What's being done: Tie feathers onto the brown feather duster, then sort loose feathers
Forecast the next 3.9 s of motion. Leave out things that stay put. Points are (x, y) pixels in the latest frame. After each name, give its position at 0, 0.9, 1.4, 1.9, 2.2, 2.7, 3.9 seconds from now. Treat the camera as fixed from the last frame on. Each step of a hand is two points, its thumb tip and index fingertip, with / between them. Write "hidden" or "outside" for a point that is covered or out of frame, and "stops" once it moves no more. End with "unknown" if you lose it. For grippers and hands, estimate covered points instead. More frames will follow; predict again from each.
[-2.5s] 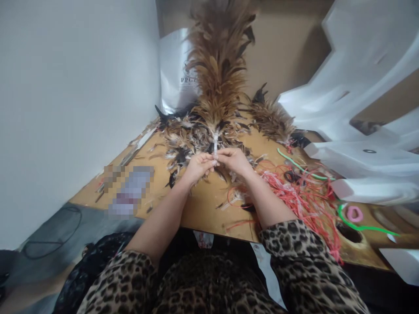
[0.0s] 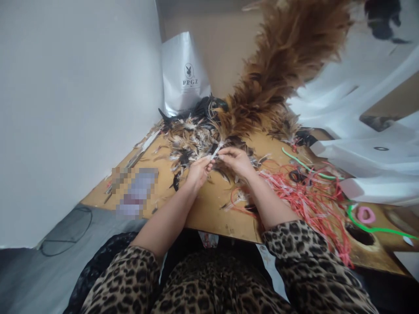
brown feather duster with black tip: (285, 61) (302, 74) (277, 79) (255, 99) (251, 102) (236, 114) (243, 78)
left hand: (212, 158)/(212, 158) (219, 164)/(218, 162) (216, 159)/(214, 158) (220, 164)/(223, 162) (218, 163)/(221, 161) (216, 159)/(217, 158) (210, 158)/(211, 150)
right hand: (219, 157)/(218, 155) (215, 156)/(215, 154) (220, 151)/(220, 154) (222, 152)/(228, 157) (220, 152)/(224, 150) (218, 160)/(217, 160) (218, 159)/(217, 160)

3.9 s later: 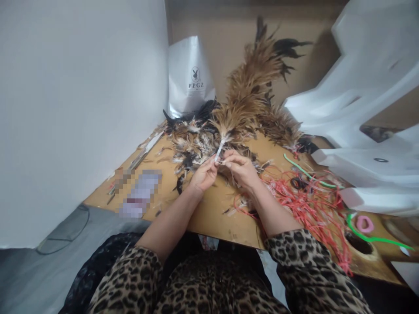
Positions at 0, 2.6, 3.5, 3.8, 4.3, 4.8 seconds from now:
brown feather duster with black tip: (252, 87) (227, 76) (220, 83) (225, 75) (229, 75) (249, 85)
black-handled scissors: (299, 183) (369, 149) (243, 156) (254, 124) (265, 121) (290, 102)
left hand: (215, 163)/(216, 154) (227, 170)/(226, 166) (226, 166)/(227, 165) (225, 167)/(226, 165) (226, 168)/(227, 169) (228, 169)/(230, 165)
right hand: (224, 165)/(223, 166) (351, 151)/(345, 150) (234, 162)/(237, 153) (239, 142)/(243, 143) (249, 137)/(249, 122) (267, 121)/(267, 118)

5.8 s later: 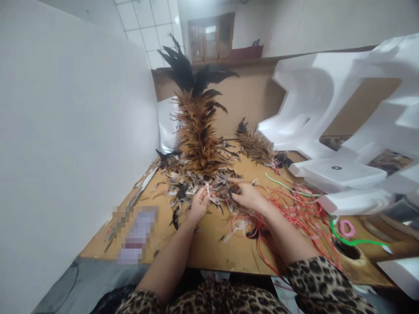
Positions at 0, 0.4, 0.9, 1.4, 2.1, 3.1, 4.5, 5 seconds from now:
brown feather duster with black tip: (198, 126) (199, 127) (207, 129) (210, 131) (203, 133) (199, 130) (207, 133) (212, 135)
black-handled scissors: (230, 189) (221, 178) (222, 165) (226, 131) (226, 107) (217, 178) (227, 127) (233, 113)
left hand: (211, 193)/(212, 188) (210, 193)/(214, 194) (208, 191)/(213, 196) (209, 192)/(213, 199) (204, 191)/(206, 201) (204, 192)/(206, 204) (205, 192)/(204, 206) (204, 191)/(202, 206)
right hand: (232, 192)/(226, 179) (219, 184)/(219, 170) (217, 169)/(220, 156) (221, 139)/(225, 129) (222, 109)/(224, 105) (214, 181)/(214, 171) (220, 128)/(222, 122) (227, 112)/(227, 107)

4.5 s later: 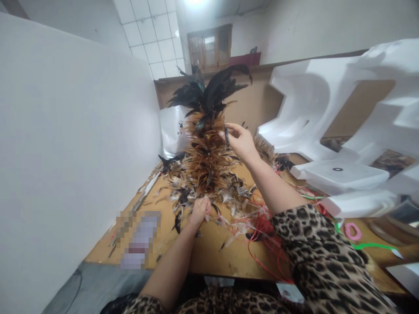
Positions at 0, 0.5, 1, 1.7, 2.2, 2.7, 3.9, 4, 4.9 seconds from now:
brown feather duster with black tip: (207, 138) (212, 139) (197, 134) (204, 134) (211, 134) hidden (202, 142) (205, 143) (222, 148)
black-handled scissors: (226, 132) (231, 119) (251, 120) (219, 196) (222, 176) (229, 156) (225, 191) (223, 187) (246, 138)
left hand: (207, 196)/(206, 210) (205, 195)/(204, 209) (199, 193)/(205, 203) (201, 193)/(210, 205) (203, 194)/(214, 204) unknown
right hand: (218, 133)/(221, 127) (224, 118)/(225, 113) (243, 126)/(243, 120) (217, 202)/(215, 190) (216, 178)/(218, 168) (223, 161)/(225, 154) (223, 199)/(220, 188) (219, 194)/(217, 183) (241, 141)/(241, 140)

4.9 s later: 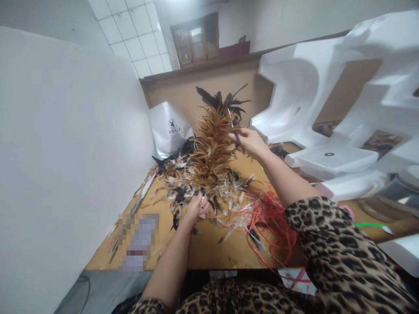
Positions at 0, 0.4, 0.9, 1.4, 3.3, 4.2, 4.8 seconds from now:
brown feather duster with black tip: (213, 144) (216, 144) (228, 147) (220, 145) (212, 141) (212, 131) (197, 129)
black-handled scissors: (235, 132) (251, 133) (261, 102) (268, 99) (242, 123) (211, 175) (255, 185)
left hand: (199, 193)/(202, 207) (201, 194)/(202, 208) (206, 196)/(204, 208) (205, 195)/(200, 204) (198, 193)/(201, 199) (199, 192)/(200, 195) (193, 188)/(196, 193)
right hand: (229, 135)/(230, 134) (247, 136)/(246, 134) (256, 110)/(257, 109) (265, 109)/(259, 97) (244, 129)/(240, 111) (219, 181)/(214, 169) (256, 187)/(255, 183)

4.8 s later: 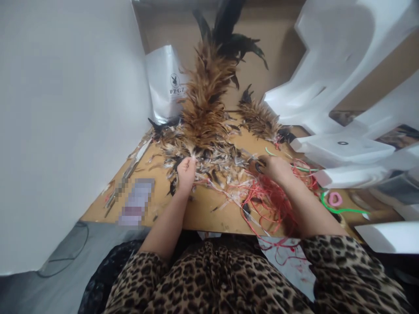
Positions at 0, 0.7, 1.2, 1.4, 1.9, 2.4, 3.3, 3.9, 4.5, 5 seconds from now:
brown feather duster with black tip: (209, 87) (223, 59) (166, 46) (146, 40) (234, 23) outside (222, 99) (214, 96) (249, 5) (254, 67)
pale pink binding ribbon: (224, 193) (224, 193) (233, 153) (261, 135) (232, 143) hidden hidden hidden (232, 154) hidden
left hand: (195, 157)/(197, 163) (204, 133)/(207, 144) (164, 111)/(171, 124) (153, 109)/(163, 123) (224, 114)/(230, 127) (235, 126)/(238, 126) (220, 169)/(219, 166) (221, 170)/(219, 172) (217, 168)/(215, 158) (222, 176)/(224, 166)
right hand: (259, 165)/(259, 162) (239, 166)/(234, 158) (299, 169)/(294, 174) (379, 134)/(373, 147) (244, 130)/(240, 132) (229, 140)/(226, 140) unknown

